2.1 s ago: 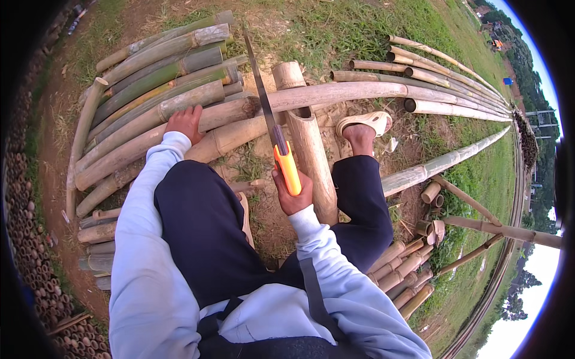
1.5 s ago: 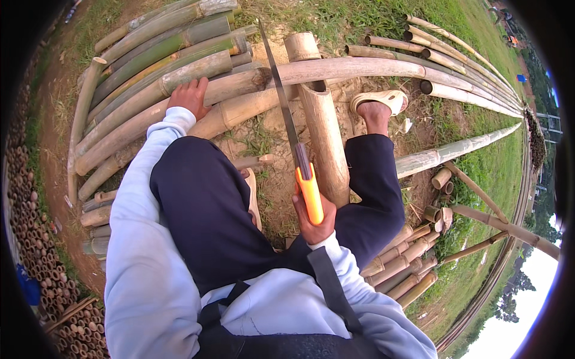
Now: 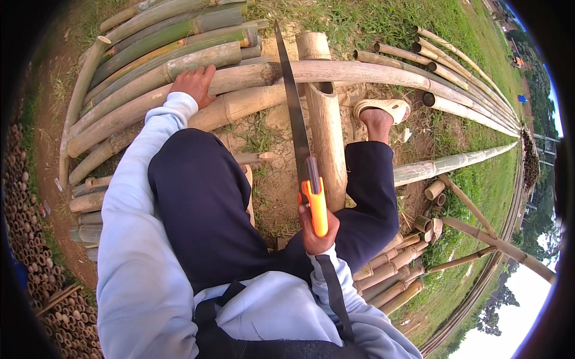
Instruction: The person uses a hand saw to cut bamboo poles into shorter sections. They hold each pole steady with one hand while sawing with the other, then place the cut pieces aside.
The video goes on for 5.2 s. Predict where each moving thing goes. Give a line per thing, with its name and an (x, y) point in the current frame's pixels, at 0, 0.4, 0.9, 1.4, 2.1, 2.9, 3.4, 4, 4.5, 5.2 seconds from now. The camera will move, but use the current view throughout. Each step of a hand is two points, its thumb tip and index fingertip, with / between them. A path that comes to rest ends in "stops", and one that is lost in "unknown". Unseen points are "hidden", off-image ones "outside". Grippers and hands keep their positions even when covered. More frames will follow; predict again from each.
hand saw with orange handle: (307, 162) (298, 92) (303, 100) (301, 95) (309, 179) (303, 124) (302, 120) (299, 106) (297, 102) (308, 186)
right hand: (300, 209)/(302, 201) (293, 136)/(295, 137) (294, 145)/(296, 147) (294, 137)/(296, 137) (302, 223)/(305, 218) (297, 162)/(300, 162) (299, 159)/(301, 160) (294, 148)/(298, 151) (291, 149)/(295, 152) (304, 230)/(309, 218)

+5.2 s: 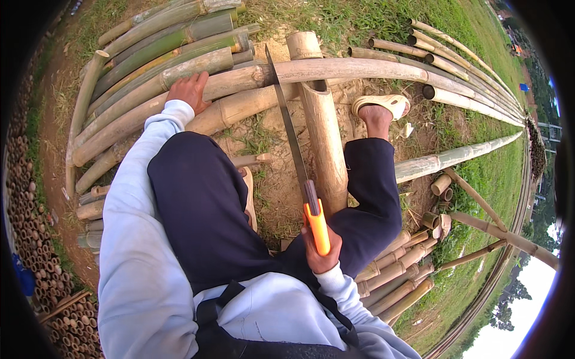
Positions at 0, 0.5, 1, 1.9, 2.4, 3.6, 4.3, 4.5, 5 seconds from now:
hand saw with orange handle: (306, 184) (306, 174) (305, 182) (299, 156) (300, 150) (299, 159) (277, 98) (296, 190) (301, 180)
long pale bamboo pole: (370, 68) (368, 68) (371, 68) (372, 70) (369, 69) (373, 72) (386, 73) (384, 70) (372, 70)
left hand: (205, 102)/(203, 78) (207, 102)/(205, 79) (206, 101)/(205, 76) (204, 100)/(204, 77) (206, 100)/(204, 78) (206, 102)/(205, 78) (204, 103)/(202, 79) (213, 94)/(200, 80) (214, 83)/(202, 81)
right hand: (303, 229)/(308, 216) (301, 222)/(305, 211) (299, 227)/(303, 213) (295, 199)/(298, 196) (296, 195)/(300, 190) (295, 201)/(298, 192) (270, 129)/(276, 127) (292, 225)/(295, 213) (297, 221)/(300, 210)

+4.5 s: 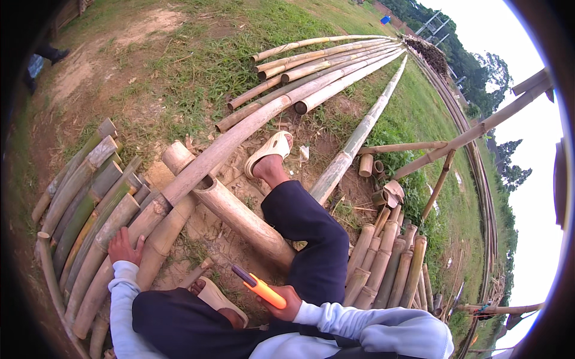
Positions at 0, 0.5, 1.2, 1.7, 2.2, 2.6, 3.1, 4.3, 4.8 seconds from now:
hand saw with orange handle: (242, 274) (239, 264) (224, 246) (228, 252) (242, 262) (231, 250) (225, 243) (243, 264) (249, 272)
long pale bamboo pole: (247, 128) (238, 137) stops
right hand: (258, 300)/(254, 290) (259, 295)/(255, 285) (243, 275)/(240, 266) (245, 281)/(241, 269) (260, 291)/(253, 279) (251, 281)/(246, 271) (245, 276)/(241, 267) (261, 292)/(256, 282) (269, 299)/(263, 289)

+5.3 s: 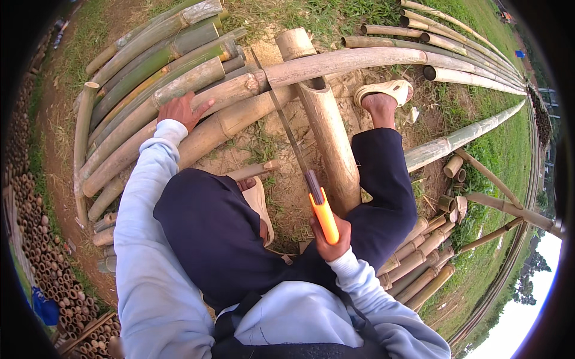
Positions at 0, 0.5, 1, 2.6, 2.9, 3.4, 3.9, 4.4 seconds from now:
hand saw with orange handle: (311, 178) (300, 144) (347, 161) (418, 162) (453, 197) (462, 203) (474, 206) (460, 179)
long pale bamboo pole: (364, 57) (368, 59) (368, 59) (368, 59) (410, 59) (416, 60) (412, 59) (312, 86)
short pale bamboo section: (159, 126) (161, 126) (127, 178) (112, 261) stops
left hand: (213, 102)/(190, 97) (218, 108)/(194, 104) (174, 135)/(154, 127) (234, 137)/(228, 111) (338, 78)/(336, 52) (337, 73)/(336, 50) (176, 120)/(178, 82) (159, 168)/(150, 147)
right hand: (311, 220)/(313, 210) (303, 185)/(307, 177) (352, 228)/(348, 220) (403, 220)/(402, 221) (422, 249)/(424, 242) (435, 253)/(432, 251) (440, 261)/(438, 256) (432, 249)/(432, 242)

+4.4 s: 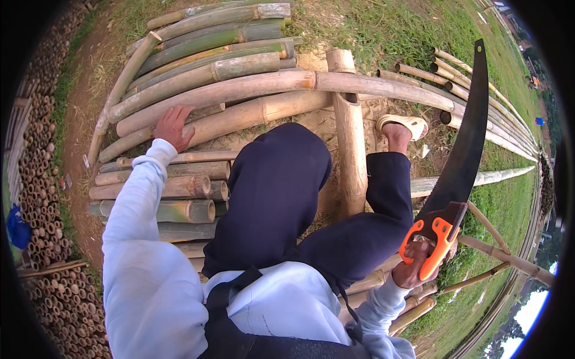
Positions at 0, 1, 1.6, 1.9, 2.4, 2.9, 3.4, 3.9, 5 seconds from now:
hand saw with orange handle: (454, 184) (451, 173) (447, 174) (442, 175) (363, 133) (350, 112) (348, 116) (345, 128) (343, 128)
long pale bamboo pole: (355, 83) (355, 83) (355, 83) (355, 83) (355, 83) (355, 83) (403, 81) (399, 77) (393, 74)
thin bamboo measuring stick: (190, 157) (194, 146) (199, 96) (214, 90) (223, 86) (231, 87) (238, 83) (231, 84) (237, 83)
left hand: (192, 129)/(192, 107) (217, 147)/(214, 131) (236, 97)/(220, 82) (260, 93)/(243, 79) (256, 87)/(240, 77) (260, 90)/(258, 67) (278, 101)/(289, 70) (268, 98)/(280, 71) (265, 98)/(274, 72)
right hand: (425, 244)/(426, 240) (427, 241)/(421, 238) (423, 237)/(416, 239) (420, 234)/(411, 239) (358, 174)/(361, 174) (346, 146)/(348, 146) (344, 154)/(347, 150) (340, 162)/(342, 165) (337, 162)/(340, 163)

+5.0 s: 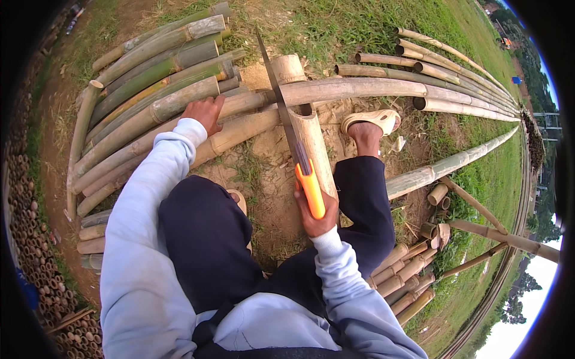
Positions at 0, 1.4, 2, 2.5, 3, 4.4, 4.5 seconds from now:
hand saw with orange handle: (299, 153) (305, 150) (300, 129) (307, 153) (315, 199) (296, 134) (311, 200)
long pale bamboo pole: (346, 88) (333, 85) (355, 94) (345, 93) (334, 98) (354, 111) (336, 105)
left hand: (216, 127)/(220, 96) (221, 127)/(226, 95) (223, 125)/(228, 90) (221, 125)/(227, 90) (218, 127)/(224, 89) (219, 119)/(225, 83) (216, 124)/(222, 89)
right hand: (298, 192)/(301, 192) (305, 187)/(308, 194) (300, 167)/(305, 176) (307, 191)/(311, 197) (311, 231)/(313, 227) (293, 174)/(297, 177) (307, 237)/(309, 229)

